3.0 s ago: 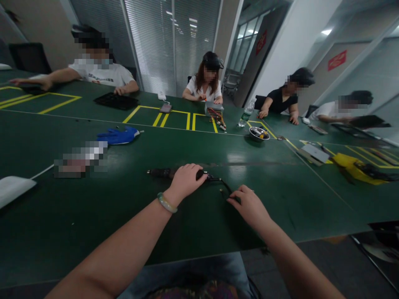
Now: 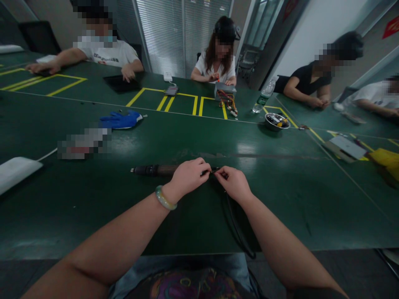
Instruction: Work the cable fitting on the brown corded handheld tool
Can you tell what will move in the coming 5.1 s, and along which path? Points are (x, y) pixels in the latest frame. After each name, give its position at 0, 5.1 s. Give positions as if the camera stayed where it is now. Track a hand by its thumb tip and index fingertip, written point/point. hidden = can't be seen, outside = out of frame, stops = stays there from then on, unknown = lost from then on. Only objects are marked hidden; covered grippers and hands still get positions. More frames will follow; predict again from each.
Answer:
left hand: (209, 173)/(209, 171) (215, 201)/(221, 199)

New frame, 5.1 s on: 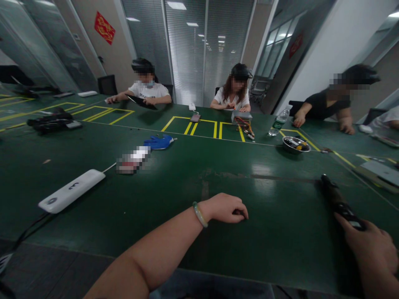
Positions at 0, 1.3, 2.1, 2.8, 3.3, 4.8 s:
brown corded electric screwdriver: hidden (208, 181) (203, 185) (201, 186) (201, 185) (207, 185)
left hand: (243, 220)/(248, 219) (243, 205)/(247, 205) (233, 185)/(234, 185) (234, 197)/(234, 192) (233, 195)/(233, 190) (235, 193)/(236, 191)

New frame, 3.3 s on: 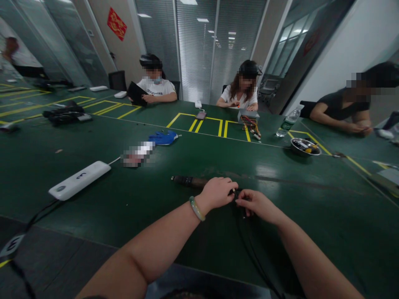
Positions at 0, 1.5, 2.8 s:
right hand: (236, 201)/(239, 203) (242, 196)/(242, 195) (242, 193)/(241, 196)

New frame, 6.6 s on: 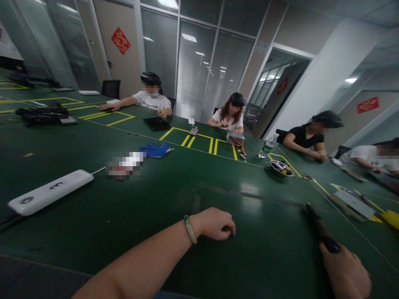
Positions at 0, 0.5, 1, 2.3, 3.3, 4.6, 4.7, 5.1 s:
brown corded electric screwdriver: (320, 228) (253, 203) (203, 192) (194, 194) stops
left hand: (230, 235)/(235, 237) (231, 234)/(237, 237) (232, 217)/(237, 216) (221, 205)/(223, 194) (224, 207)/(229, 204) stops
right hand: (321, 241)/(332, 246) (264, 219)/(264, 207) (216, 200)/(208, 190) (239, 224)/(243, 223) (235, 209)/(235, 210) (232, 207)/(231, 208) stops

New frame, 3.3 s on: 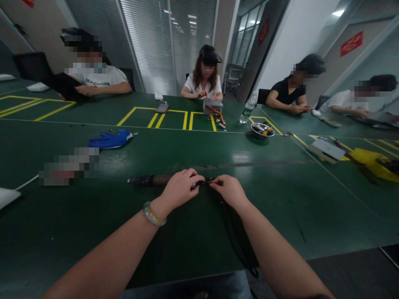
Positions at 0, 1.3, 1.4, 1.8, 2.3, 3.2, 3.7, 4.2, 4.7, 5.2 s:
brown corded electric screwdriver: (166, 180) (164, 180) (164, 180) (164, 180) (164, 180) (172, 178) (239, 181) (289, 184) (287, 181) (281, 168)
left hand: (198, 186)/(204, 180) (198, 186)/(203, 181) (198, 186)/(202, 181) (198, 186)/(202, 181) (197, 186)/(202, 178) (202, 192)/(206, 186) (204, 204)/(211, 201) stops
right hand: (212, 184)/(212, 185) (208, 183)/(207, 184) (208, 183)/(208, 184) (208, 183)/(207, 185) (209, 184)/(207, 175) (211, 175)/(209, 174) unknown

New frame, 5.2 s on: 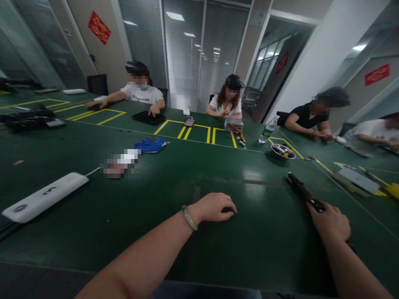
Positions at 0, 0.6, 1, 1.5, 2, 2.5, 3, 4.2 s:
brown corded electric screwdriver: (304, 192) (219, 180) (197, 185) (194, 189) stops
left hand: (233, 216)/(237, 214) (233, 212)/(239, 212) (222, 185)/(227, 182) (225, 189)/(228, 183) (226, 199)/(228, 195) stops
right hand: (310, 202)/(319, 203) (231, 189)/(229, 180) (211, 192)/(209, 190) (238, 197)/(240, 195) (233, 207)/(235, 208) (236, 199)/(236, 201) stops

